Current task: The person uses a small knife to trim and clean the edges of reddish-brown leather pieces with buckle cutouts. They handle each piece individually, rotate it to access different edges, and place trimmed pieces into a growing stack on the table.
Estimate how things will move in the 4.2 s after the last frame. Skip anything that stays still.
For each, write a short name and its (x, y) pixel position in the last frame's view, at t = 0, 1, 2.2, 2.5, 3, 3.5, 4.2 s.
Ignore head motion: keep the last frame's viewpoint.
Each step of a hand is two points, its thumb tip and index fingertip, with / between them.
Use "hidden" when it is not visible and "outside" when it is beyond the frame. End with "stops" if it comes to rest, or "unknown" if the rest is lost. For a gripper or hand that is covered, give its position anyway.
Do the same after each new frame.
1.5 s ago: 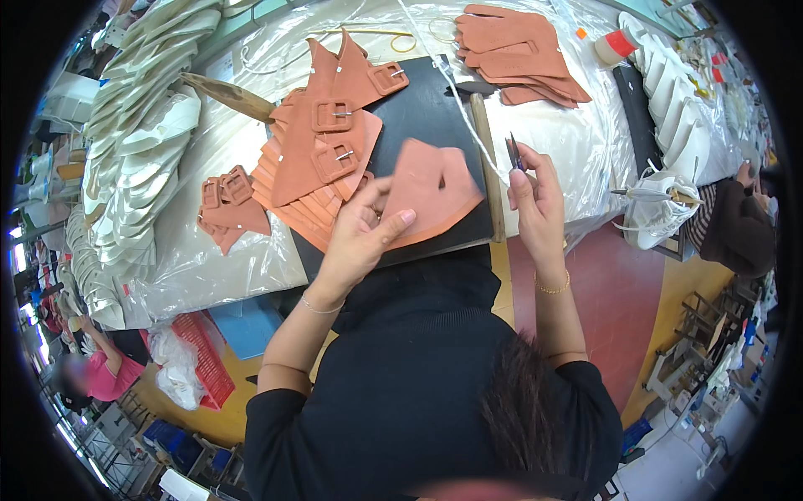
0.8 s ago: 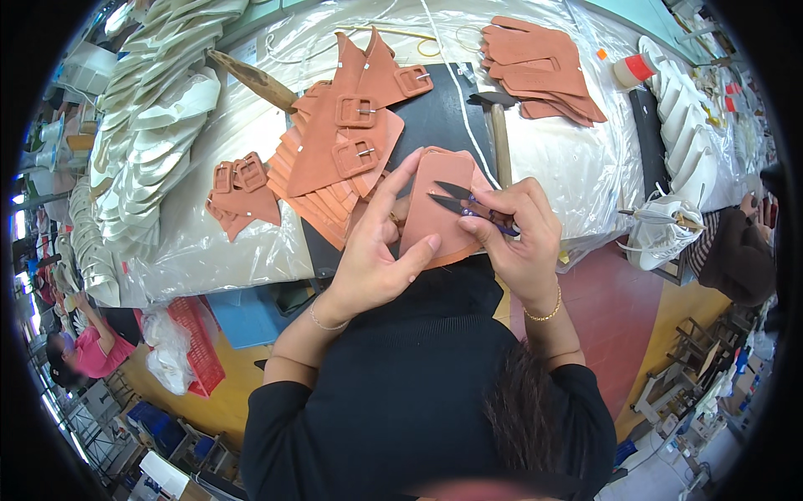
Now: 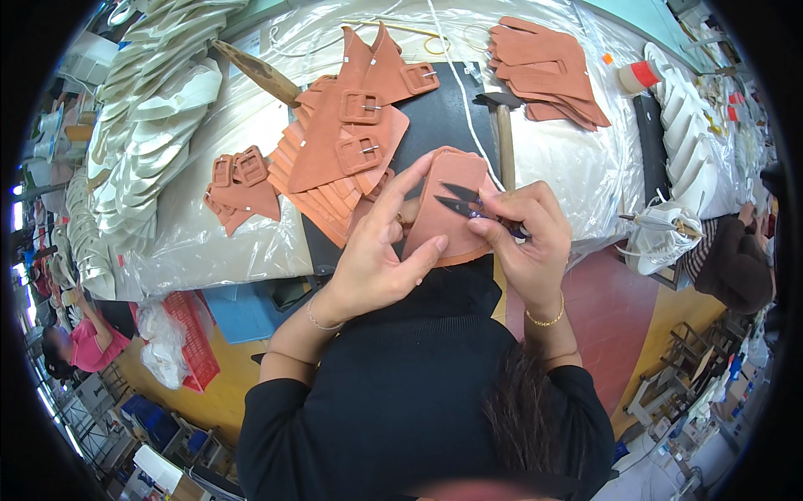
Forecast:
purple-handled thread snips: (483, 210) (506, 206) (507, 211) (490, 218) (493, 219) (523, 194) (530, 173)
reddish-brown leather piece with buckles: (447, 208) (449, 199) (444, 210) (442, 218) (445, 218) (444, 227) (415, 166)
left hand: (443, 247)/(422, 159) (439, 241)/(402, 148) (434, 247)/(419, 158) (428, 250)/(426, 161) (431, 252)/(430, 164) (433, 245)/(420, 159) (357, 214)/(387, 145)
right hand: (474, 218)/(485, 199) (485, 213)/(509, 197) (496, 222)/(510, 202) (483, 230)/(494, 210) (484, 230)/(498, 212) (507, 213)/(529, 181) (486, 187)/(489, 166)

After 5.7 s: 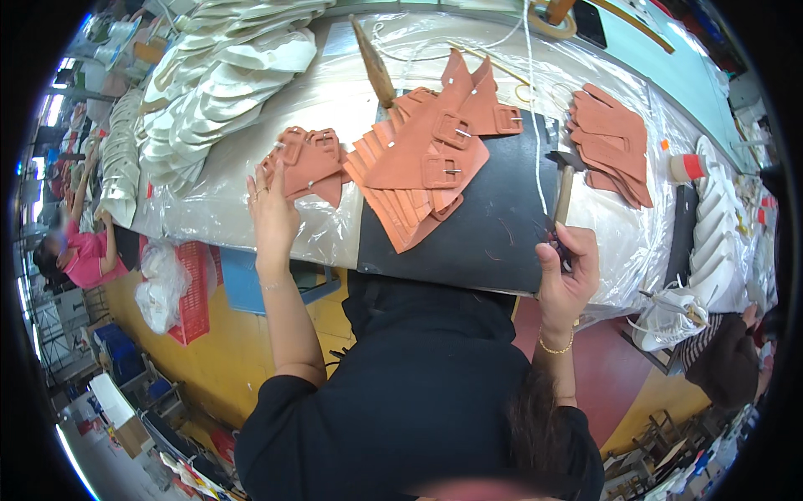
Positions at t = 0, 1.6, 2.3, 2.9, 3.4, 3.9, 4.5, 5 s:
purple-handled thread snips: (557, 244) (454, 175) (474, 178) (465, 133) (462, 130) (458, 127) (466, 131) (461, 126)
left hand: (283, 194)/(278, 158) (439, 150)/(430, 156) (444, 107)/(429, 105) (442, 106)/(437, 111) stops
right hand: (534, 244)/(553, 231) (453, 179)/(465, 180) (470, 181)/(482, 177) (464, 138)/(476, 137) stops

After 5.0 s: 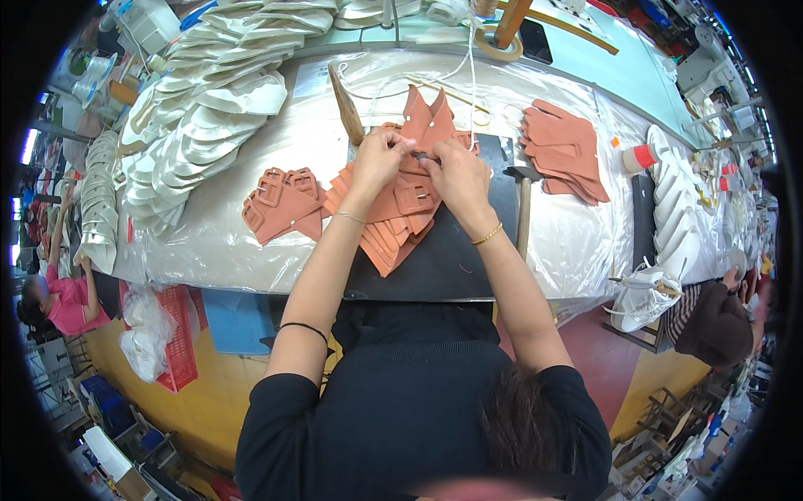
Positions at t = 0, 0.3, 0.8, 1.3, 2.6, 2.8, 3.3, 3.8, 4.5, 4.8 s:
purple-handled thread snips: (425, 155) (465, 149) (464, 164) (468, 200) (541, 207) (542, 207) (534, 200) (511, 210) (470, 211) (474, 212)
reddish-brown leather piece with buckles: (409, 170) (409, 170) (408, 168) (455, 176) (457, 213) (456, 209) (441, 158) (441, 218) (436, 211) (439, 211)
left hand: (411, 140)/(404, 145) (392, 128)/(396, 134) (377, 185)/(359, 171) (406, 194)/(416, 184) (407, 218)/(405, 164) (412, 214)/(410, 170) (394, 209)/(404, 188) (417, 200)/(432, 180) (415, 219)/(423, 193) (422, 224)/(430, 191)
right hand: (425, 162)/(436, 160) (457, 149)/(460, 154) (451, 160)/(446, 165) (482, 170)/(452, 184) (506, 220)/(495, 190) (507, 216)/(495, 191) (504, 195)/(491, 178) (481, 206)/(474, 192) (461, 223)/(475, 195) (464, 220)/(480, 194)

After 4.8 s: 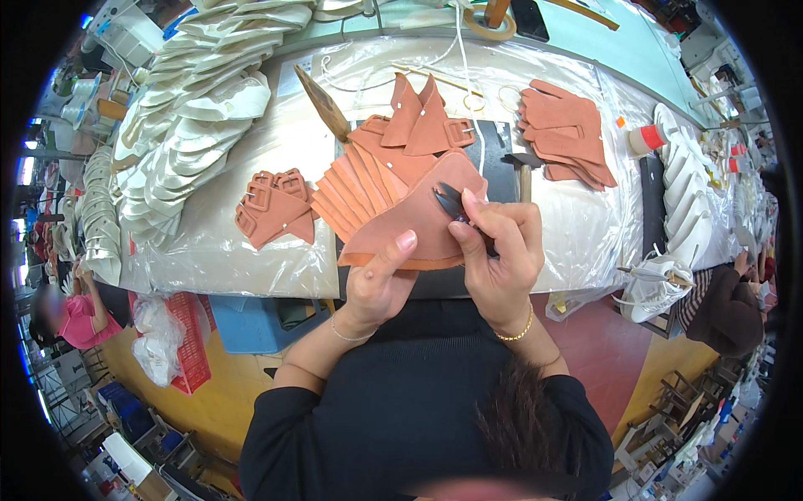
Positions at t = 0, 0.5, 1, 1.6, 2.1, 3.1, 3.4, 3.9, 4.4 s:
purple-handled thread snips: (460, 213) (447, 231) (528, 228) (521, 227) (514, 219) (486, 223) (485, 222) (486, 227) (499, 243)
reddish-brown leather piece with buckles: (414, 220) (408, 230) (415, 238) (420, 239) (417, 245) (408, 249) (409, 255) (417, 262) (410, 263)
left hand: (404, 229)/(415, 190) (393, 242)/(424, 198) (384, 246)/(405, 193) (392, 263)/(383, 221) (429, 290)/(392, 202) (431, 254)/(416, 206) (432, 246)/(422, 211) stops
right hand: (451, 222)/(465, 194) (443, 247)/(456, 224) (478, 234)/(477, 219) (473, 228)/(473, 217) (455, 230)/(477, 204) (418, 269)/(453, 210) (424, 287)/(451, 217) (433, 292)/(448, 223) (463, 273)/(447, 221)

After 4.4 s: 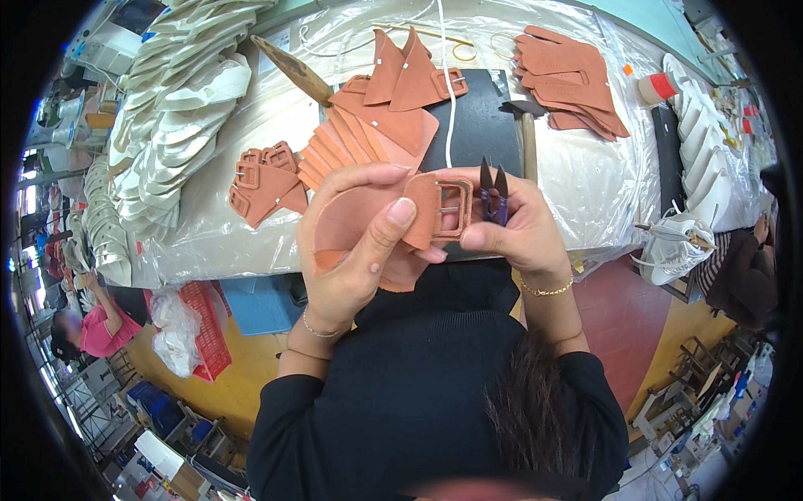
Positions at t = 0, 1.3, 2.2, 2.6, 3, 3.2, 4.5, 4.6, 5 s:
purple-handled thread snips: (493, 195) (501, 195) (507, 210) (508, 207) (512, 202) (510, 198) (504, 183) (503, 182) (501, 170)
reddish-brown leather piece with buckles: (389, 225) (383, 227) (383, 221) (385, 220) (387, 220) (385, 220) (379, 212) stops
left hand: (404, 204)/(392, 167) (397, 209)/(382, 175) (383, 208)/(372, 171) (385, 204)/(375, 168) (389, 204)/(378, 168) (389, 203)/(378, 167) (391, 203)/(374, 165) (390, 202)/(374, 164) (395, 197)/(381, 161)
right hand: (453, 232)/(432, 175) (457, 204)/(441, 163) (456, 212)/(442, 175) (457, 212)/(443, 176) (461, 206)/(449, 175) (462, 202)/(446, 166) (458, 192)/(442, 159) (457, 194)/(441, 157) (456, 189)/(442, 151)

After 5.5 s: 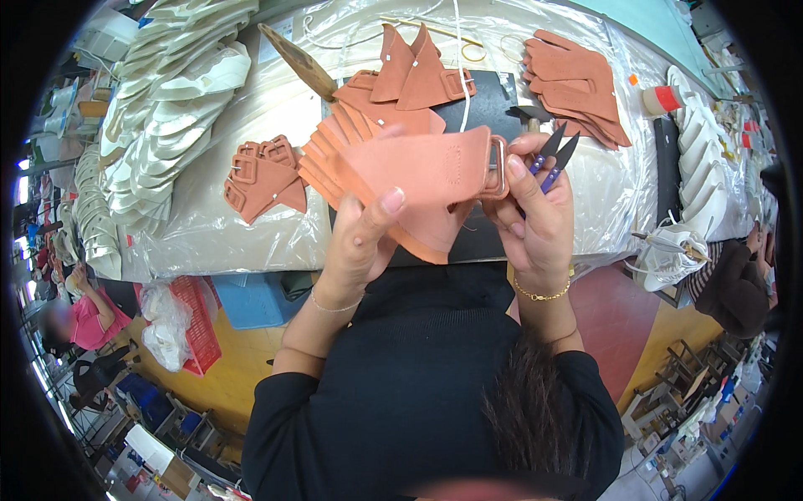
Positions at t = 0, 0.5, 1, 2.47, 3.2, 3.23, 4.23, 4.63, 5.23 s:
purple-handled thread snips: (550, 159) (541, 172) (474, 208) (475, 203) (536, 204) (531, 210) (444, 275) (442, 291) (442, 289)
reddish-brown leather piece with buckles: (420, 182) (403, 196) (392, 204) (392, 208) (395, 199) (396, 199) (365, 200) (359, 194) (360, 192)
left hand: (406, 193)/(403, 135) (424, 206)/(428, 165) (435, 246)/(444, 179) (438, 251)/(434, 189) (416, 226)/(420, 160) (417, 227)/(420, 160) (408, 214)/(405, 176) (365, 190)/(373, 152) (364, 186)/(373, 149)
right hand: (514, 159)/(509, 139) (524, 185)/(539, 147) (449, 221)/(481, 190) (457, 216)/(476, 192) (479, 210)/(493, 163) (472, 210)/(491, 166) (443, 241)/(419, 226) (437, 256)/(409, 244) (438, 253)/(407, 243)

